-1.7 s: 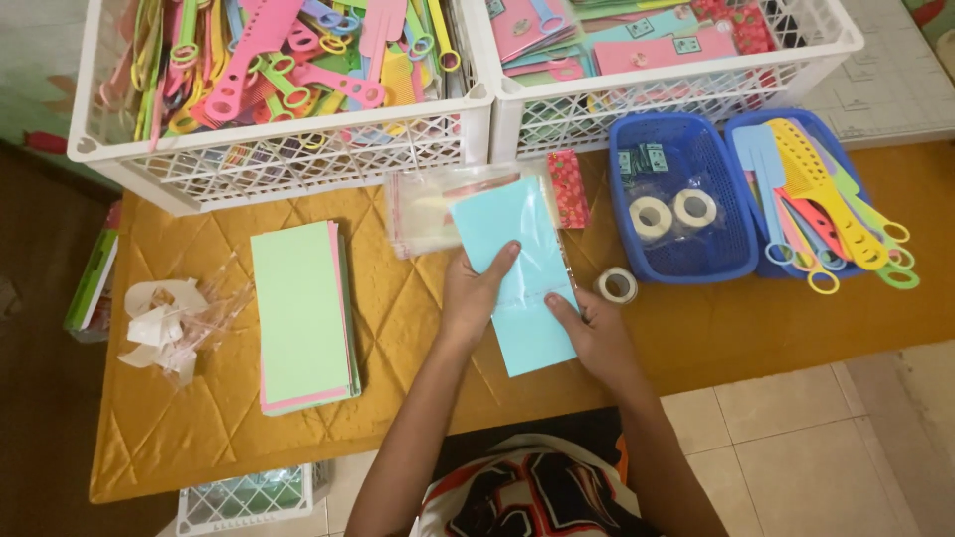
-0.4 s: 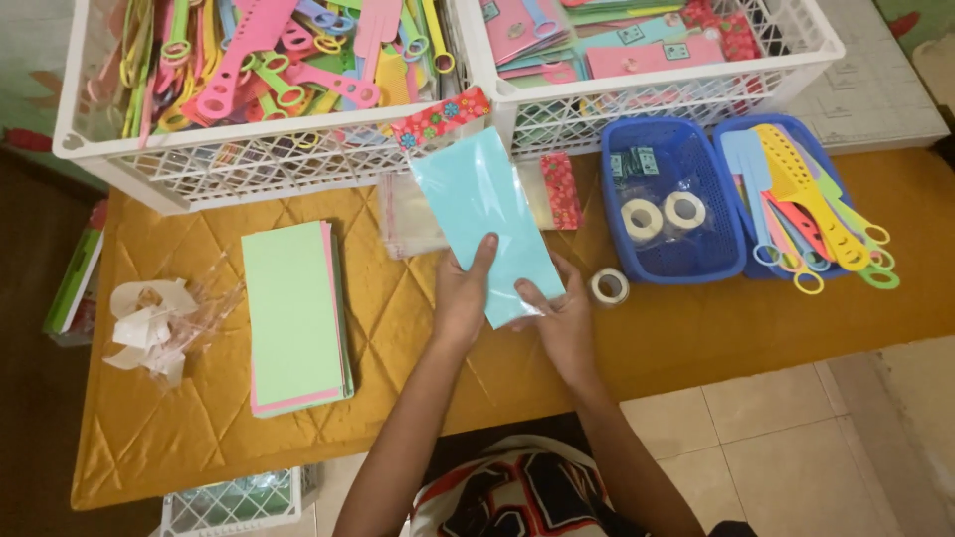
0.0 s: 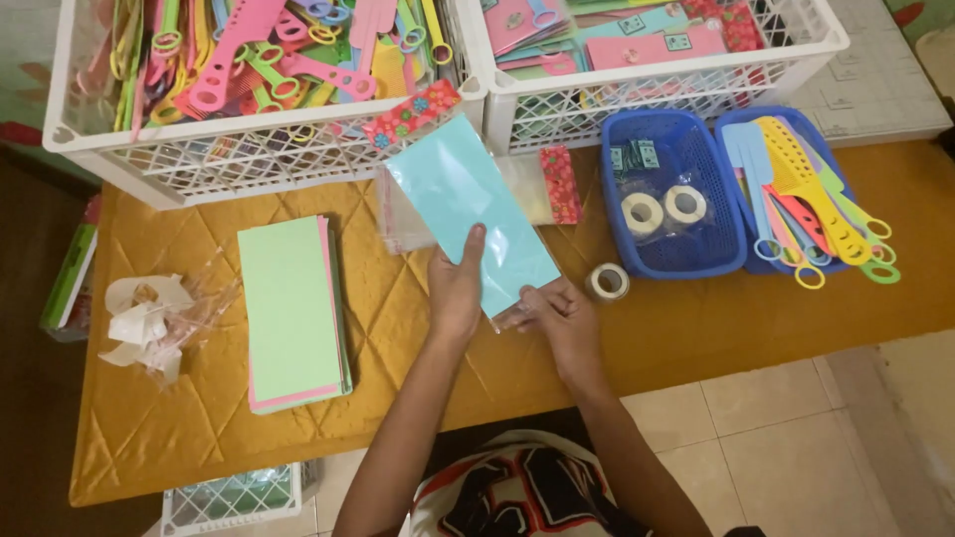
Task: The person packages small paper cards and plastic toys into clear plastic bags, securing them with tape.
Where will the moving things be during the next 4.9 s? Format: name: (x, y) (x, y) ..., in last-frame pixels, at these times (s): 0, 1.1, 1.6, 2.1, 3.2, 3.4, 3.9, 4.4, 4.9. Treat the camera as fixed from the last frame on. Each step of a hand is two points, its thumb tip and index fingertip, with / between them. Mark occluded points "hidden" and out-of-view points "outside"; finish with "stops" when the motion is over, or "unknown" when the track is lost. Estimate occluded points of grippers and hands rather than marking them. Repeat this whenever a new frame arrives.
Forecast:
light blue paper card: (473, 216) (474, 208) (489, 229) (472, 268) (476, 254) stops
clear plastic bag with red floral header: (470, 212) (472, 204) (488, 225) (471, 263) (475, 251) stops
left hand: (476, 221)/(480, 220) (493, 222)/(488, 223) (502, 243)/(456, 222) (482, 292)/(424, 283) (635, 151)/(631, 143) (638, 149)/(634, 142) (639, 149)/(637, 144) (642, 146)/(638, 142) (629, 156)/(625, 149)
right hand: (525, 291)/(531, 298) (541, 290)/(542, 289) (515, 312)/(543, 285) (513, 341)/(529, 317) (650, 179)/(653, 162) (651, 173)/(654, 164) (650, 175)/(654, 149) (648, 174)/(644, 146) (673, 137)/(673, 133)

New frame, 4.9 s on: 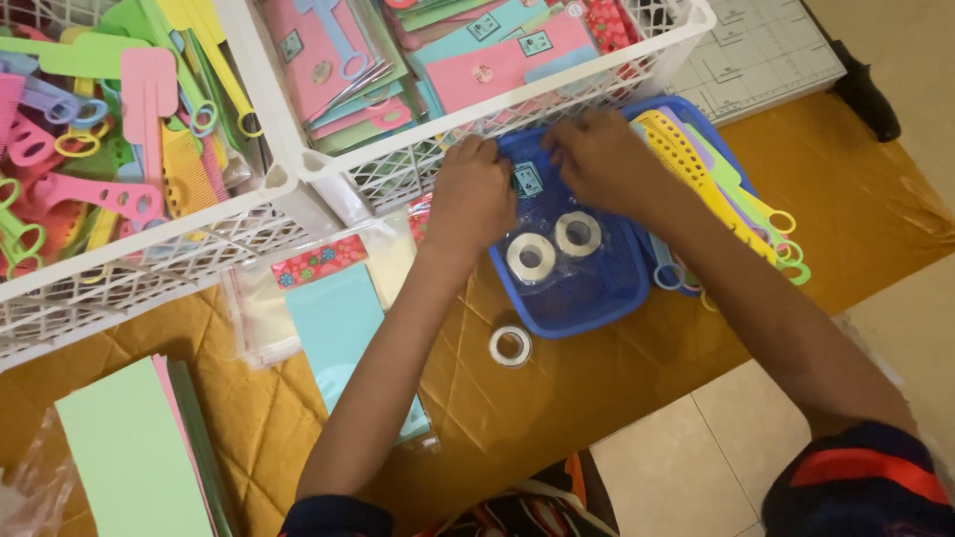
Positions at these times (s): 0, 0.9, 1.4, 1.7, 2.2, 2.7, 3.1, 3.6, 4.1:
small teal printed label: (527, 179) (522, 181) (519, 180) (523, 181) (492, 178) (398, 234) (413, 278) (422, 358) (435, 373)
left hand: (511, 186)/(504, 179) (521, 201)/(503, 182) (517, 203)/(503, 186) (510, 185)/(500, 177) (495, 176)/(489, 179) (397, 233)/(397, 240) (404, 290)/(405, 277) (313, 378)/(296, 382) (321, 390)/(303, 400)
right hand: (552, 158)/(551, 152) (533, 197)/(530, 165) (529, 191)/(530, 178) (524, 167)/(523, 161) (521, 211)/(506, 201) (518, 196)/(522, 178) (492, 226)/(486, 206) (422, 369)/(418, 375) (435, 395)/(442, 349)

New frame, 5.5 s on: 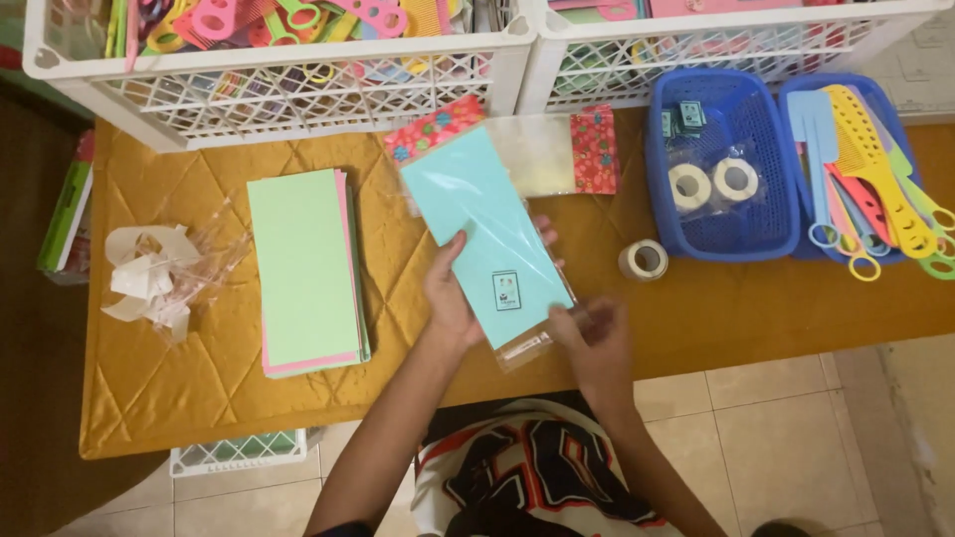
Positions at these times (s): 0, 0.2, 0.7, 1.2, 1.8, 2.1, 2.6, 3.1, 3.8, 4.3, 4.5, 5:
light blue paper card: (486, 236) (483, 234) (485, 241) (501, 241) (507, 241) (512, 247) (518, 251) (520, 250) (498, 256) (497, 264) (498, 265) (493, 250)
clear plastic bag with red floral header: (485, 231) (482, 231) (483, 237) (500, 235) (506, 235) (510, 241) (518, 245) (520, 245) (497, 252) (496, 259) (498, 260) (493, 247)
small teal printed label: (506, 291) (506, 287) (506, 287) (483, 260) (475, 252) (480, 254) (481, 234) (484, 226) (467, 241) (474, 229) (472, 232) (468, 237)
left hand: (468, 230)/(520, 205) (463, 233)/(522, 205) (430, 225)/(519, 209) (436, 229)/(541, 220) (440, 232)/(550, 229) (445, 234)/(556, 232) (460, 241)/(546, 231) (463, 227)/(528, 225) (465, 231)/(468, 218) (499, 243)/(468, 201) (512, 258)/(511, 240) (697, 213)/(711, 198)
right hand: (552, 321)/(590, 315) (548, 364)/(552, 344) (503, 353)/(516, 293) (483, 345)/(476, 283) (481, 341)/(473, 276) (490, 349)/(481, 292) (485, 347)/(476, 275) (496, 354)/(481, 272) (506, 415)/(501, 388) (533, 344)/(533, 309) (543, 341)/(540, 308) (713, 308)/(713, 278)

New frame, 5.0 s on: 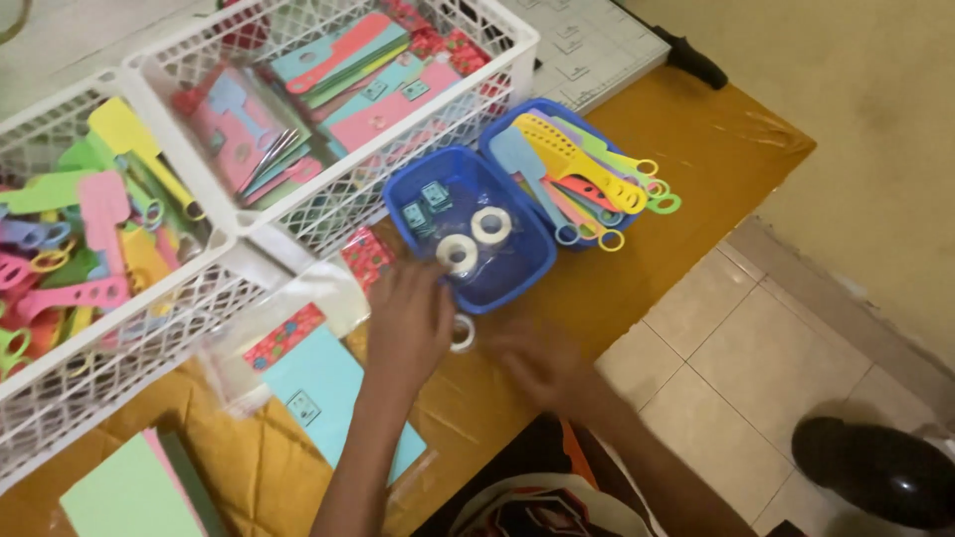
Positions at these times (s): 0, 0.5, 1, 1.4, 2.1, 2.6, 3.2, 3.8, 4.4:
light blue paper card: (337, 403) (337, 403) (337, 403) (337, 403) (354, 408) (286, 410) (256, 421) (305, 404) (307, 403)
clear plastic bag with red floral header: (334, 400) (334, 400) (334, 400) (334, 400) (351, 404) (283, 408) (247, 419) (300, 402) (303, 402)
small teal printed label: (303, 407) (303, 407) (303, 407) (303, 407) (313, 402) (236, 424) (220, 450) (266, 426) (266, 426)
yellow plastic comb: (576, 163) (574, 154) (582, 152) (600, 175) (420, 386) (481, 388) (444, 440) (388, 409) (347, 403)
left hand: (446, 288)/(449, 271) (584, 189)/(594, 170) (540, 222)/(548, 198) (546, 222)/(550, 194) (359, 404)/(301, 421) (266, 420)/(257, 423) (255, 434)/(232, 451) (301, 413)/(277, 426) (294, 415)/(277, 418)
right hand: (501, 356)/(485, 333) (599, 203)/(612, 177) (608, 195)/(614, 185) (633, 254)/(627, 247) (474, 418)/(467, 400) (540, 424)/(532, 411) (508, 460)/(496, 451) (450, 443)/(440, 424) (451, 452)/(442, 430)

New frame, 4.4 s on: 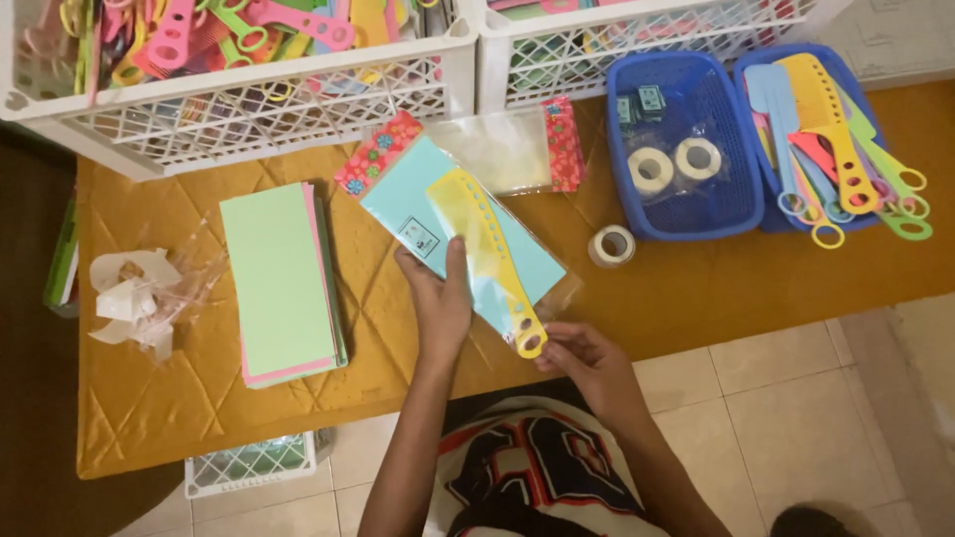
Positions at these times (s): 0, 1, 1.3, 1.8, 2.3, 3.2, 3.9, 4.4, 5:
light blue paper card: (463, 236) (499, 238) (495, 234) (493, 232) (493, 230) (498, 225) (489, 227) (479, 241) (477, 236)
clear plastic bag with red floral header: (460, 233) (497, 234) (494, 229) (491, 229) (491, 227) (497, 222) (486, 222) (478, 237) (476, 231)
small teal printed label: (418, 237) (455, 224) (451, 224) (445, 221) (447, 217) (451, 214) (471, 222) hidden hidden
yellow plastic comb: (488, 257) (502, 238) (494, 239) (491, 232) (492, 230) (495, 225) (493, 224) (507, 265) (524, 314)
left hand: (453, 239)/(429, 236) (476, 250)/(468, 233) (469, 252)/(466, 236) (507, 259)/(462, 231) (512, 266)/(461, 230) (514, 268)/(459, 233) (521, 275)/(474, 221) (476, 242)/(466, 231) (500, 315)/(506, 296)
right hand: (551, 350)/(547, 327) (530, 340)/(533, 326) (530, 340)/(534, 327) (544, 343)/(549, 334) (529, 338)/(531, 333) (568, 321)/(547, 316) (539, 330)/(546, 324) (524, 322)/(505, 310) (554, 308)/(523, 295)

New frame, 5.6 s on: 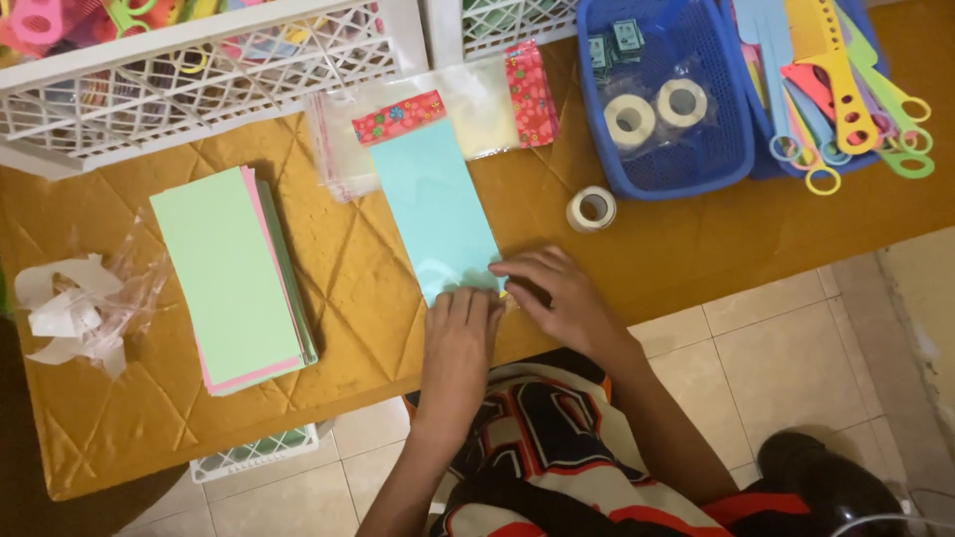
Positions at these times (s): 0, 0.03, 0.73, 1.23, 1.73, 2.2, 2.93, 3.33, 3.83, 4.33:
light blue paper card: (436, 212) (436, 213) (431, 220) (434, 218) (436, 222) (435, 224) (432, 228) (412, 229) stops
clear plastic bag with red floral header: (434, 207) (435, 208) (429, 215) (432, 213) (435, 218) (434, 219) (430, 224) (410, 224) stops
yellow plastic comb: (503, 295) (503, 294) (498, 300) hidden hidden hidden (489, 311) (468, 315) stops
thin clear adhesive backing strip: hidden hidden hidden hidden hidden (499, 302) (425, 331) (312, 319) (148, 302) (119, 283)
left hand: (504, 309)/(496, 307) (504, 310)/(496, 307) (499, 315)/(489, 313) (494, 307)/(484, 310) (496, 319)/(492, 314) (495, 309)/(490, 314) (400, 360)/(394, 351) (94, 350)/(82, 343) (62, 311)/(45, 315) (30, 321)/(32, 288)
right hand: (510, 287)/(491, 269) (510, 286)/(490, 268) (504, 290)/(490, 265) (497, 296)/(486, 265) (496, 298)/(487, 268) (496, 292)/(486, 268) (495, 292)/(483, 270) (491, 294)/(473, 283) (249, 299)/(232, 305) (224, 282)/(222, 278)

